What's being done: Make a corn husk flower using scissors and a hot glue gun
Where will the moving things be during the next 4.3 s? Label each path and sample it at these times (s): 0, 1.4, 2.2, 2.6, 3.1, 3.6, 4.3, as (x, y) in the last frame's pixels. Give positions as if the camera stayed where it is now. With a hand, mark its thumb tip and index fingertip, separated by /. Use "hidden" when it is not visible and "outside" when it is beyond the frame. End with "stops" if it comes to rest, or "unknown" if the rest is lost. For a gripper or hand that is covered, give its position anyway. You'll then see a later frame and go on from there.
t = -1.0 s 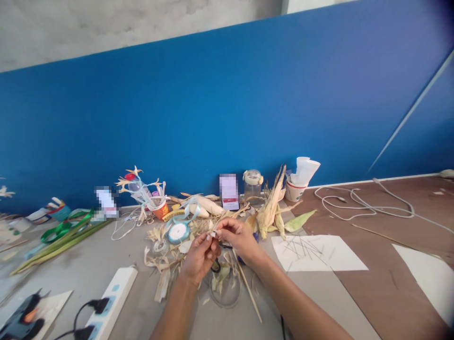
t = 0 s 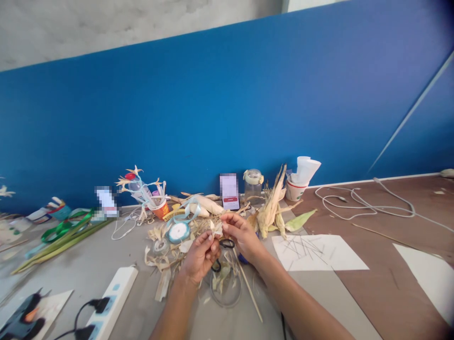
small corn husk flower: (215, 230) (220, 236) (203, 227) (202, 226) stops
blue hot glue gun: (243, 259) (243, 259) (258, 268) (254, 253) (258, 252) (229, 241) (226, 238)
left hand: (215, 235)/(216, 238) (220, 237)/(221, 238) (206, 231)/(202, 231) (205, 230)/(204, 230) (203, 229)/(203, 227) stops
right hand: (223, 227)/(222, 221) (223, 226)/(229, 232) (244, 246)/(246, 242) (259, 269)/(260, 253) (258, 264)/(253, 259) (223, 258)/(219, 244) (219, 253)/(218, 250)

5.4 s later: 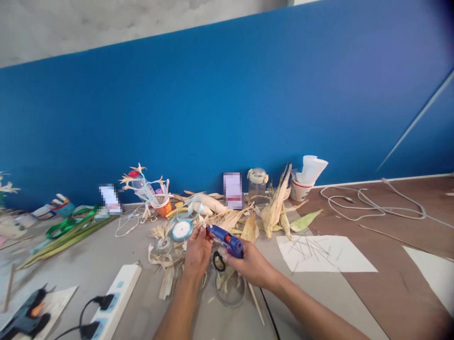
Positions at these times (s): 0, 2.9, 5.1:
small corn husk flower: (202, 223) (213, 229) (211, 225)
blue hot glue gun: (229, 242) (258, 243) (258, 243)
left hand: (206, 226)/(204, 226) (212, 231)/(214, 229) (213, 230)/(213, 230)
right hand: (226, 255)/(226, 254) (220, 223)/(220, 227) (214, 232)/(216, 226)

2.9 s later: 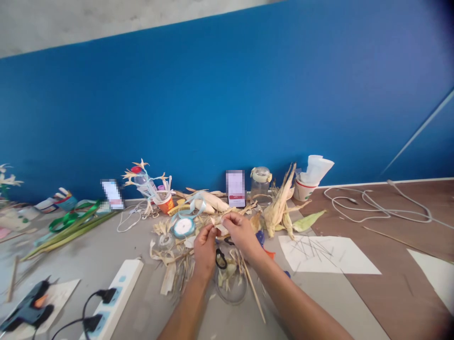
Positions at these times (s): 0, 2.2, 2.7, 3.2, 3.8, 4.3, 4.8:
small corn husk flower: (215, 227) (213, 223) (214, 222) (215, 224) (216, 227) (221, 232) (222, 235)
right hand: (223, 221)/(223, 225) (216, 229)/(219, 223) (216, 229)/(218, 223) (219, 228)/(217, 225) (226, 217)/(221, 217) (223, 225)/(226, 227) (222, 225)/(228, 229)

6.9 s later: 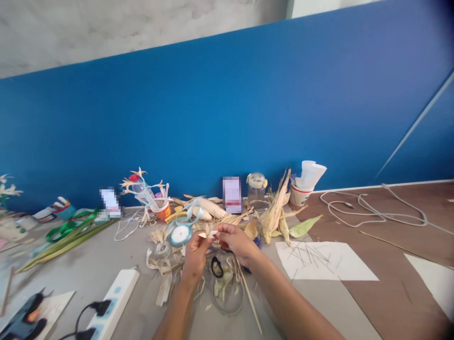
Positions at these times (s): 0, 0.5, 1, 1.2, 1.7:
small corn husk flower: (208, 233) (204, 231) (201, 230) (200, 230) (198, 225)

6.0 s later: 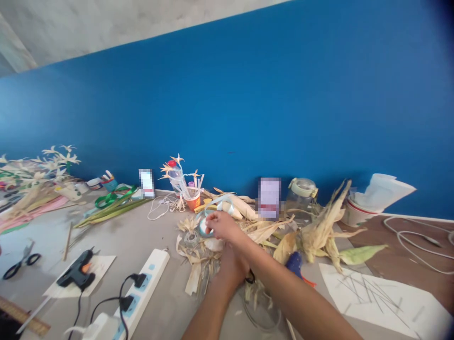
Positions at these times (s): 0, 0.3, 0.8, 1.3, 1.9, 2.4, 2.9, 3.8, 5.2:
pale dried corn husk: (267, 230) (267, 230) (267, 230) (265, 232) (263, 233) (264, 220) (270, 232) (274, 233) (274, 233)
left hand: (249, 247)/(245, 245) (249, 242)/(251, 244) (244, 238)/(244, 246) (239, 235)/(241, 234) (237, 234)/(239, 233) (239, 235)/(242, 235) (243, 237)/(247, 236) (237, 233)/(240, 230) (228, 224)/(233, 222)
right hand: (208, 225)/(206, 224) (264, 213)/(259, 210) (301, 207)/(294, 215) (257, 228)/(251, 228) (262, 241)/(253, 229) (259, 210)/(257, 207) (263, 226)/(256, 229) (276, 235)/(274, 232) (259, 252)/(259, 256)

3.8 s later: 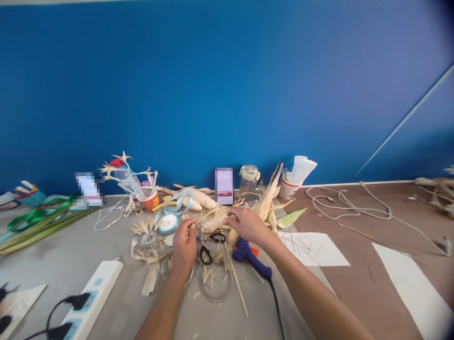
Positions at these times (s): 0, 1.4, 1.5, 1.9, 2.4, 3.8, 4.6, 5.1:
coil of thin wire: (215, 280) (222, 283) (223, 285) stops
left hand: (193, 225)/(196, 222) (182, 218)/(188, 216) (188, 221)/(194, 217) (186, 220)/(184, 220) (187, 220)/(186, 220) (197, 227)/(198, 225) (175, 219)/(174, 217) (190, 223)/(194, 219)
right hand: (227, 220)/(227, 217) (212, 238)/(212, 242) (209, 242)/(208, 245) (205, 262)/(203, 266) (196, 249)/(196, 246) (217, 232)/(212, 215) (187, 288)/(187, 287) (218, 223)/(217, 225)

